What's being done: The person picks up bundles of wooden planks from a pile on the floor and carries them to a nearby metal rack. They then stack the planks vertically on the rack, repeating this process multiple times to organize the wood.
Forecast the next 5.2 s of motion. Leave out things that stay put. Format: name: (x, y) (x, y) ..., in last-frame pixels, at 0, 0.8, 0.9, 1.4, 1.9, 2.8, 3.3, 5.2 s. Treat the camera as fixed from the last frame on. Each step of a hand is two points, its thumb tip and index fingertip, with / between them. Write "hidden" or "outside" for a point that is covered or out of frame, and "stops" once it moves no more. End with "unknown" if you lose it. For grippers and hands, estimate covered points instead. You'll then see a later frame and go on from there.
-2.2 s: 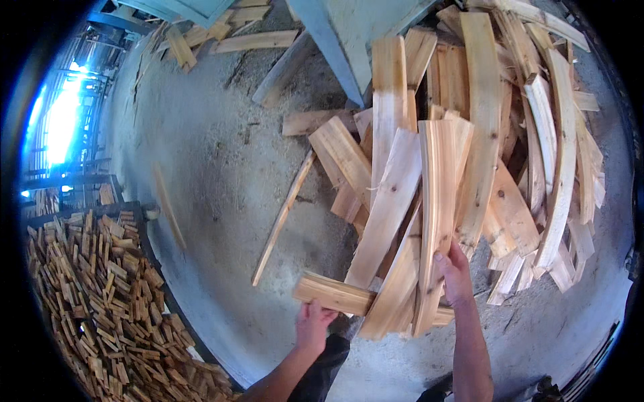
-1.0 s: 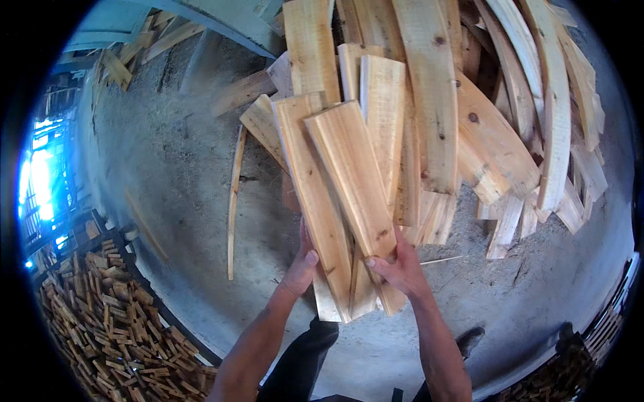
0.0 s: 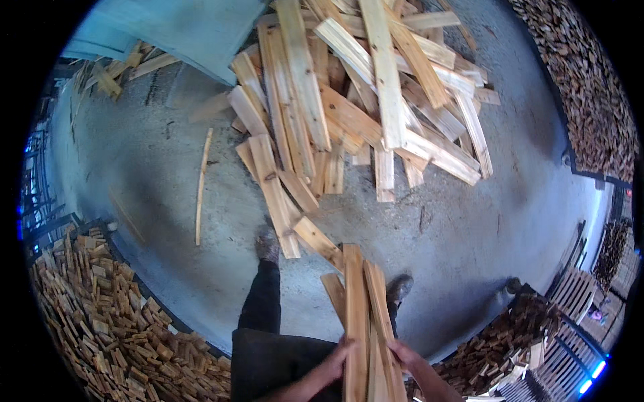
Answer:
bundle of wooden planks: (364, 322) (501, 327) (502, 366) stops
bundle of wooden planks: hidden hidden hidden hidden (299, 143) (290, 138) (289, 133) (373, 322)
left hand: (358, 341)/(360, 333) (481, 392)/(486, 373) outside/(507, 387) (479, 368)/(483, 360) (308, 263)/(296, 258) (263, 173)/(259, 174) (268, 164)/(270, 166) (365, 333)/(362, 333)
right hand: (384, 343)/(377, 346) (486, 398)/(478, 377) outside/(486, 397) (485, 394)/(486, 396) (358, 297)/(375, 276) (322, 101)/(350, 80) (298, 173)/(314, 152) (383, 342)/(392, 326)

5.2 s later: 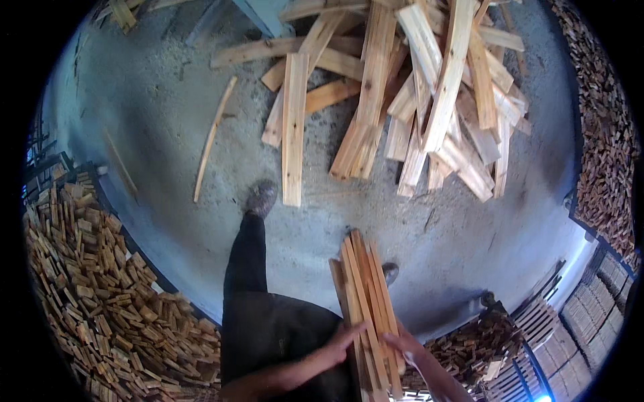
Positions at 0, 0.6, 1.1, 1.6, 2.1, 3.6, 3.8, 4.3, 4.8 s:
bundle of wooden planks: (367, 312) (344, 302) (430, 310) outside (370, 389) (363, 383) stops
thin bark-edged wood strip: hidden hidden hidden hidden hidden hidden hidden outside (366, 385)
left hand: (364, 324)/(356, 321) (345, 314)/(338, 304) (399, 348)/(401, 328) outside outside outside/(391, 401) outside outside (377, 400)/outside
right hand: (379, 336)/(385, 320) (364, 316)/(373, 299) (438, 396)/(444, 363) outside (356, 399)/(352, 400) outside (362, 397)/(356, 393) outside/(375, 401) (359, 387)/(354, 377)

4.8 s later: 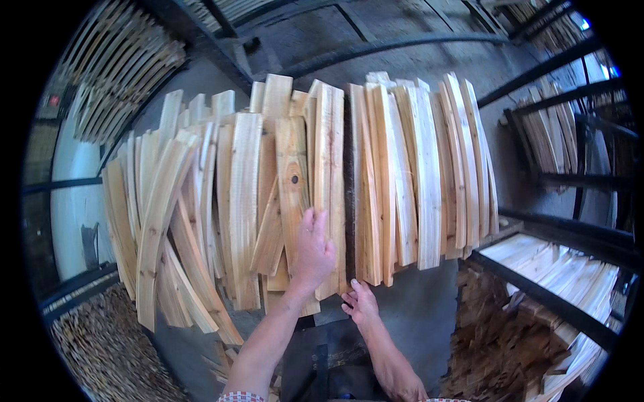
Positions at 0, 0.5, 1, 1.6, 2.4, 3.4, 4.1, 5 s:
thin bark-edged wood strip: (352, 191) (260, 278) (202, 331) hidden hidden hidden hidden hidden
bundle of wooden planks: hidden hidden hidden hidden (326, 389) outside (291, 388) (294, 391)
left hand: (326, 242)/(321, 213) (304, 311)/(293, 297) (306, 393)/(303, 387) outside (335, 388)/(339, 387) (316, 401)/(316, 397) (305, 397)/(308, 392) (303, 401)/(299, 392)
right hand: (353, 282)/(356, 282) (370, 244)/(362, 250) (282, 384)/(288, 378) outside (327, 382)/(321, 378) outside (243, 400)/(235, 398) (263, 396)/(261, 390)

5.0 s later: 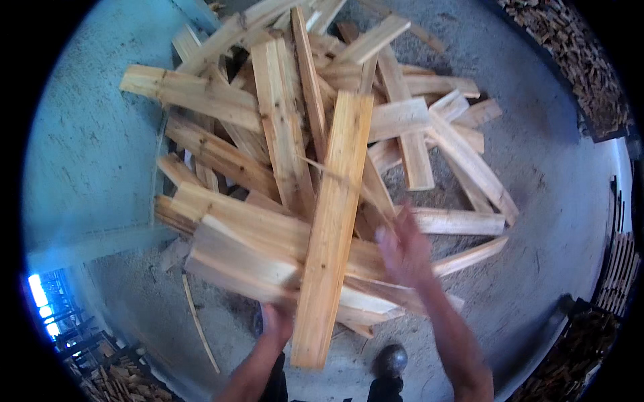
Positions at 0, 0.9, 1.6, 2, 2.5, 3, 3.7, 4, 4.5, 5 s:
bundle of wooden planks: (297, 261) (305, 309) (289, 294) (289, 336) (280, 324) (275, 329) (278, 354) (274, 393) outside outside
left hand: (261, 285)/(289, 276) (325, 393)/(332, 381) (277, 347)/(297, 342) (309, 363)/(323, 350) (272, 345)/(291, 331) (267, 356)/(288, 337) (251, 367)/(275, 348) outside outside outside
right hand: (376, 229)/(380, 218) (339, 368)/(352, 351) (320, 301)/(334, 283) (305, 372)/(297, 349) (312, 298)/(314, 274) (321, 332)/(320, 295) (307, 364)/(308, 338) outside outside outside

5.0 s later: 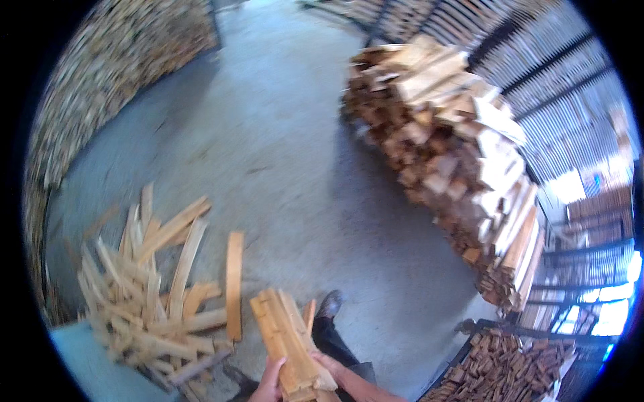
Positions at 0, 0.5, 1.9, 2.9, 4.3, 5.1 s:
bundle of wooden planks: (290, 347) (404, 221) (525, 172) hidden hidden hidden
left hand: (286, 361)/(286, 351) (400, 338)/(363, 321) (527, 210)/(526, 188) (434, 250)/(424, 242) (177, 339)/(180, 342) (166, 357)/(172, 365)
right hand: (309, 354)/(299, 356) (469, 295)/(420, 262) (519, 243)/(522, 244) (512, 217)/(510, 207) (218, 309)/(218, 303) (166, 327)/(162, 309)

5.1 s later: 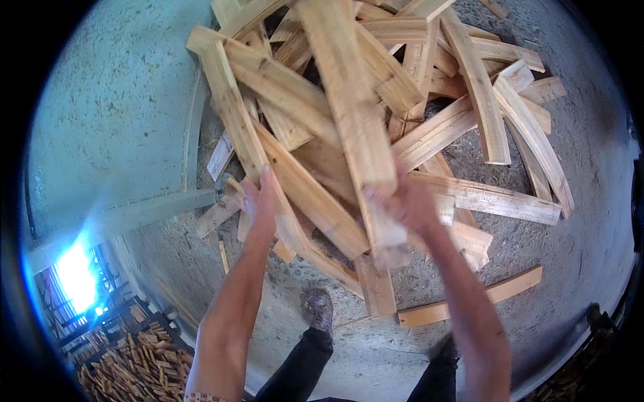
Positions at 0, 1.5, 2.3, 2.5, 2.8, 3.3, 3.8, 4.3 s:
bundle of wooden planks: (337, 166) (325, 215) (330, 257) (374, 351) outside (435, 401) outside hidden
left hand: (266, 173)/(251, 179) (299, 255)/(316, 246) (324, 322)/(333, 311) outside/(369, 387) outside outside outside unknown
right hand: (363, 189)/(388, 151) (366, 216)/(389, 181) (360, 331)/(379, 280) outside/(413, 365) outside outside/(454, 399) outside unknown

